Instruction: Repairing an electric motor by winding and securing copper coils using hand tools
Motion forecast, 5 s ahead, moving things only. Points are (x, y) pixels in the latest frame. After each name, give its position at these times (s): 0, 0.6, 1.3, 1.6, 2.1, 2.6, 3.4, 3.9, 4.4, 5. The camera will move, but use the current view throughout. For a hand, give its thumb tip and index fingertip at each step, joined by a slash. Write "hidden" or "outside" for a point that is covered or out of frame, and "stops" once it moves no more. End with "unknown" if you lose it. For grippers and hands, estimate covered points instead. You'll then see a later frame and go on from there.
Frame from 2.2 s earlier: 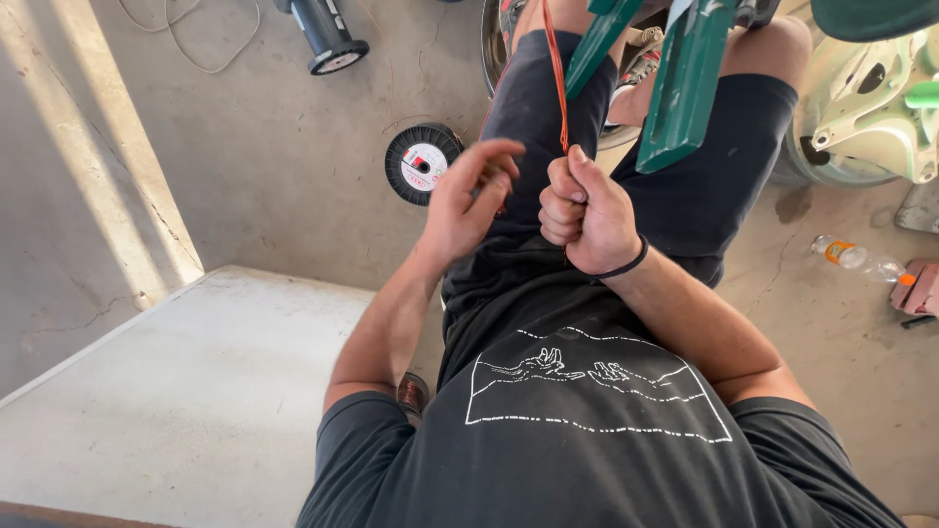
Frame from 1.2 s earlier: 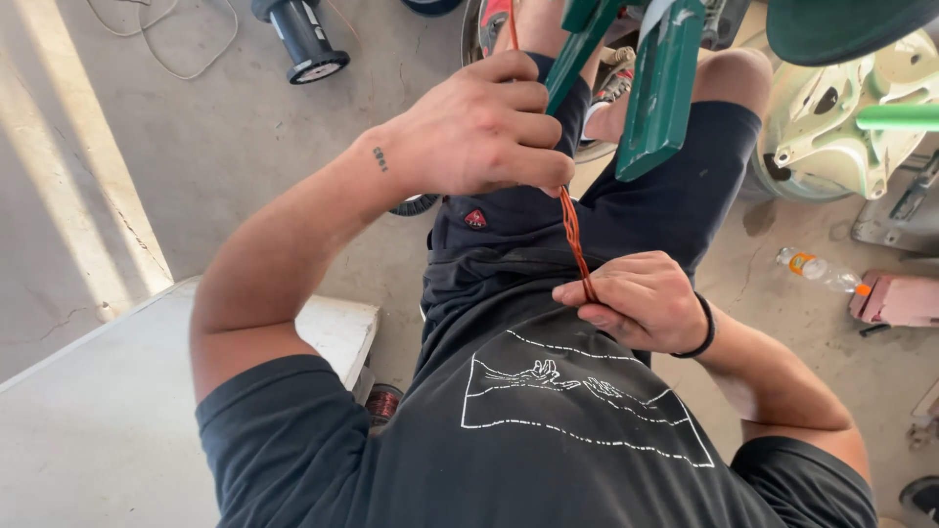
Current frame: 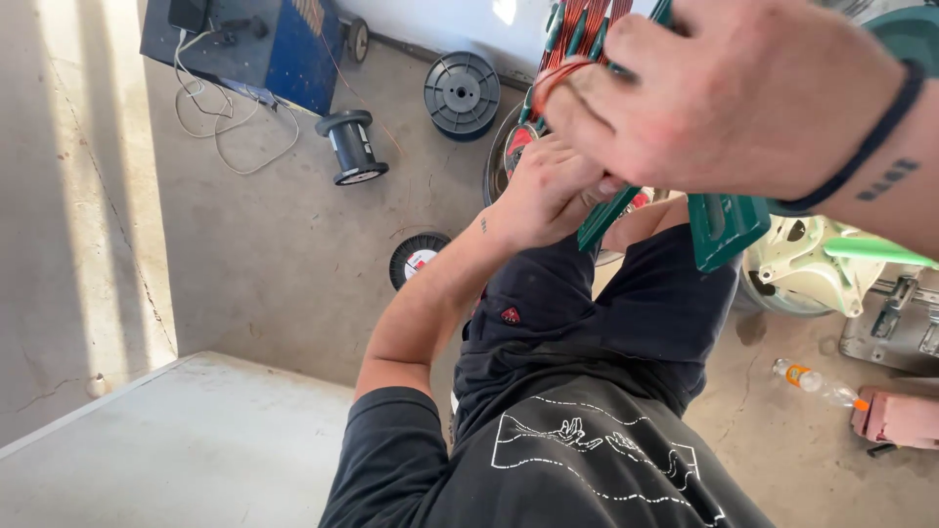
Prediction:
copper wire coils with leads: (577, 37) (581, 0) (588, 7) (588, 5) (589, 8) (584, 23) (601, 16) (586, 44) (590, 27) (585, 35)
green rotating coil winding jig: (682, 198) (682, 198) (682, 198) (682, 198) (682, 198) outside (725, 28) (720, 59) (750, 43) (743, 53)
left hand: (609, 182)/(605, 188) (580, 175)/(601, 147) (610, 147)/(616, 116) (617, 116)/(624, 112) (582, 129)/(586, 123) (530, 124)/(562, 134) (581, 110)/(590, 117) (580, 137)/(573, 140) (567, 114)/(582, 79) (570, 111)/(567, 89)
right hand: (571, 84)/(607, 99) (634, 248)/(659, 242) (595, 113)/(620, 112) (665, 98)/(690, 115) (626, 148)/(637, 144) (591, 157)/(600, 141) (724, 151)/(721, 106) (660, 232)/(664, 237) (583, 174)/(634, 83) (565, 180)/(595, 94)

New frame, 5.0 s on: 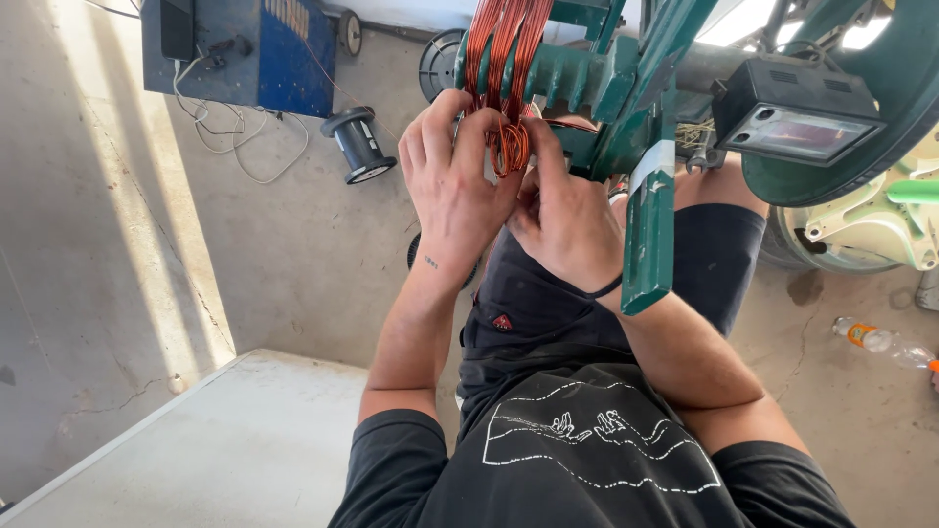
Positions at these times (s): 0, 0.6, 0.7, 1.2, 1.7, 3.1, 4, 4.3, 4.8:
copper wire coils with leads: (503, 59) (493, 73) (495, 65) (492, 62) (486, 76) (509, 66) (487, 66) (486, 65) (471, 67)
green rotating coil winding jig: (631, 95) (612, 120) (607, 110) (602, 103) (598, 118) (642, 86) (654, 81) (663, 85) (677, 86)
left hand: (504, 137)/(493, 118) (517, 123)/(480, 65) (520, 103)/(491, 62) (520, 89)/(505, 54) (515, 115)/(492, 90) (475, 151)/(503, 48) (346, 239)/(374, 274) (399, 283)/(417, 295) (338, 130)/(380, 108)
right hand: (514, 204)/(530, 115) (624, 195)/(613, 161) (618, 185)/(614, 141) (634, 147)/(626, 127) (612, 160)/(596, 168) (646, 139)/(604, 125) (548, 196)/(583, 148) (552, 197)/(586, 153) (553, 205)/(572, 181)

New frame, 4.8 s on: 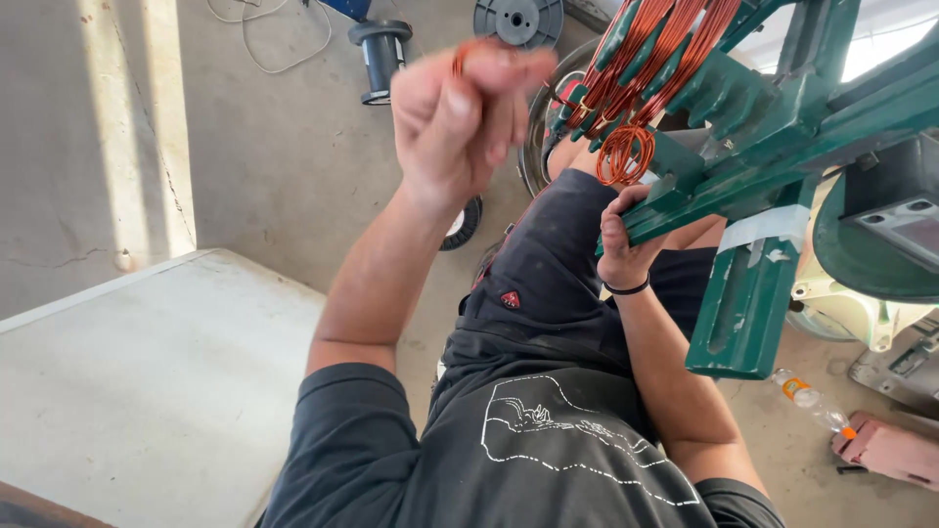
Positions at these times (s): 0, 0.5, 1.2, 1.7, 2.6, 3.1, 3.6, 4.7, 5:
copper wire coils with leads: (653, 66) (635, 79) (632, 93) (634, 100) (622, 103) (625, 22) (656, 23) (645, 71) (649, 45)
green rotating coil winding jig: (778, 129) (770, 133) (759, 133) (751, 139) (740, 131) (752, 73) (753, 86) (747, 138) (782, 153)
left hand: (459, 87)/(515, 74) (427, 35)/(421, 63) (540, 124)/(584, 104) (580, 164)/(604, 127) (587, 99)/(504, 137) (556, 87)/(532, 96) (575, 95)/(581, 56) (609, 59)/(593, 105) (635, 96)/(653, 50)
right hand: (609, 214)/(637, 195) (609, 223)/(630, 203) (610, 226)/(647, 195) (612, 224)/(645, 193) (607, 221)/(651, 188) (604, 199)/(660, 170) (616, 207)/(675, 174) (617, 224)/(651, 193) (684, 240)/(695, 220)

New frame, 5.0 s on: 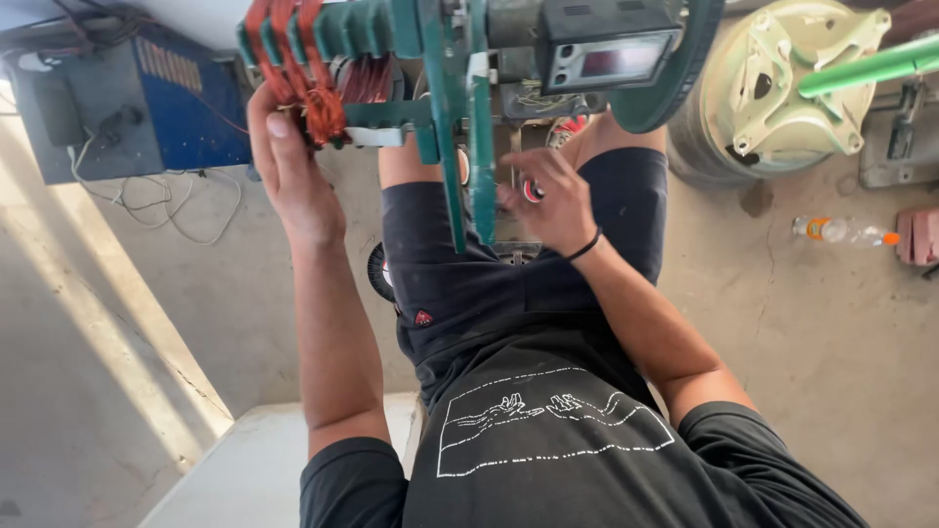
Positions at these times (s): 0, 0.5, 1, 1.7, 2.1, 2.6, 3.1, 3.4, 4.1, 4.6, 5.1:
copper wire coils with leads: (296, 70) (295, 80) (304, 103) (329, 135) (343, 133) (343, 133) (343, 133) (343, 133) (343, 133) (333, 139) (308, 95)
green rotating coil winding jig: (433, 81) (428, 95) (433, 110) (442, 127) (465, 123) (469, 121) (465, 127) (469, 125) (465, 129) (456, 130) (456, 133)
metal wrench: hidden hidden hidden (574, 204) (508, 171) (487, 173) (486, 184) (483, 195) (504, 143) (514, 109) (490, 205)
left hand: (271, 116)/(293, 74) (284, 134)/(288, 93) (300, 152)/(299, 115) (327, 180)/(319, 139) (434, 173)/(396, 140) (466, 180)/(465, 137) (462, 176)/(467, 166) (469, 172)/(467, 169) (465, 178)/(472, 164) (459, 183)/(468, 186) (462, 186)/(456, 189)
right hand: (512, 177)/(511, 156) (580, 106)/(601, 126) (603, 107)/(605, 109) (571, 206)/(563, 222) (527, 184)/(505, 199) (514, 188)/(500, 215) (496, 217)/(488, 181) (501, 220)/(488, 170) (506, 166)/(503, 130) (543, 110)/(516, 90) (513, 176)/(512, 225)

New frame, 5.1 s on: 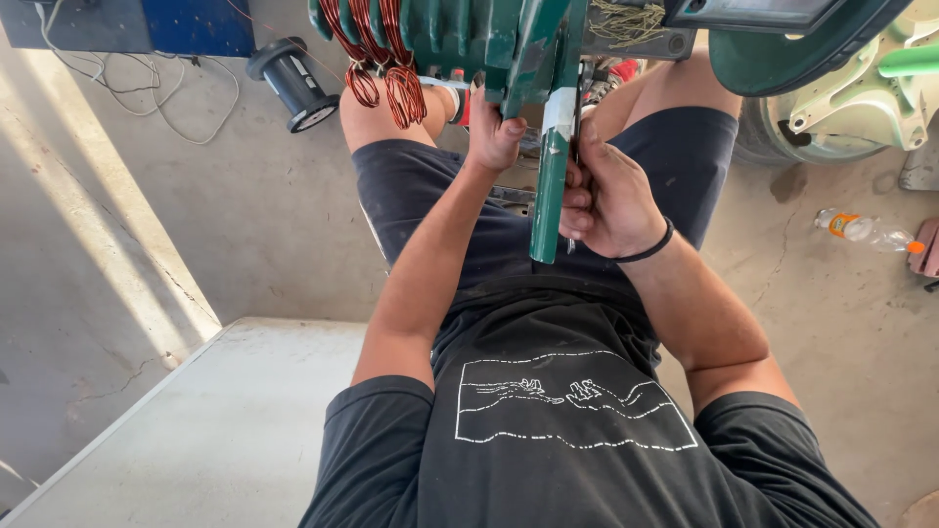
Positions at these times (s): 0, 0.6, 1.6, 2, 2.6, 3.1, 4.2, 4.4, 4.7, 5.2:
copper wire coils with leads: (371, 47) (371, 47) (371, 47) (371, 47) (371, 47) outside outside outside outside outside
green rotating coil winding jig: (525, 51) (520, 43) outside outside outside outside outside outside outside outside
metal wrench: (578, 154) (602, 54) hidden hidden (663, 31) (663, 31) hidden hidden hidden hidden
left hand: (520, 121)/(506, 122) (517, 120)/(521, 119) (520, 126)/(521, 122) (526, 124)/(524, 116) (329, 59)/(323, 15) outside outside outside outside outside
right hand: (594, 120)/(577, 179) (613, 40)/(582, 34) outside outside (476, 111)/(490, 77) (471, 138)/(486, 129) (471, 138)/(477, 98) (471, 132)/(482, 101) (477, 136)/(494, 98) (458, 127)/(476, 85)

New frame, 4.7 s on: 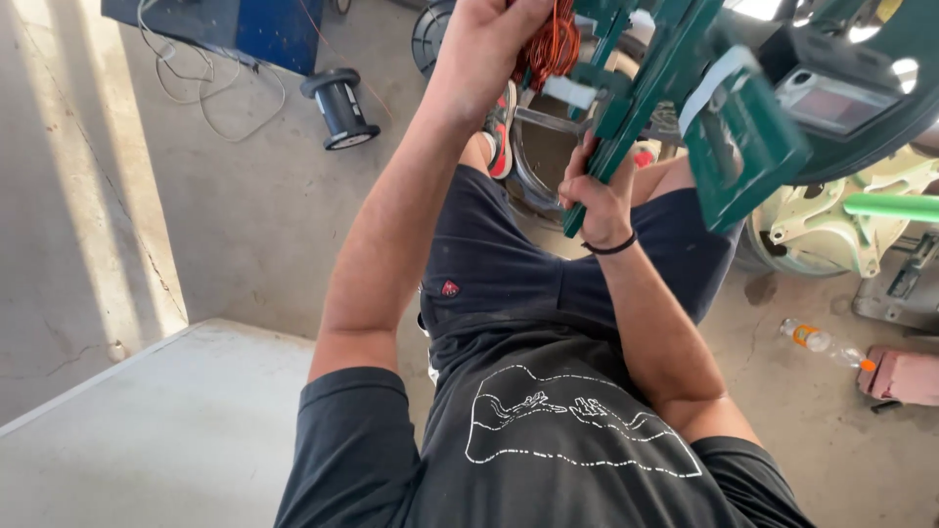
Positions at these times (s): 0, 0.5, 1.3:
copper wire coils with leads: (552, 41) (530, 40) (524, 50)
green rotating coil winding jig: (653, 66) (641, 84) (614, 94)
left hand: outside/(517, 22) outside/(519, 38) (498, 53)/(525, 21)
right hand: (560, 184)/(581, 158) (554, 173)/(571, 145) (663, 144)/(643, 147)

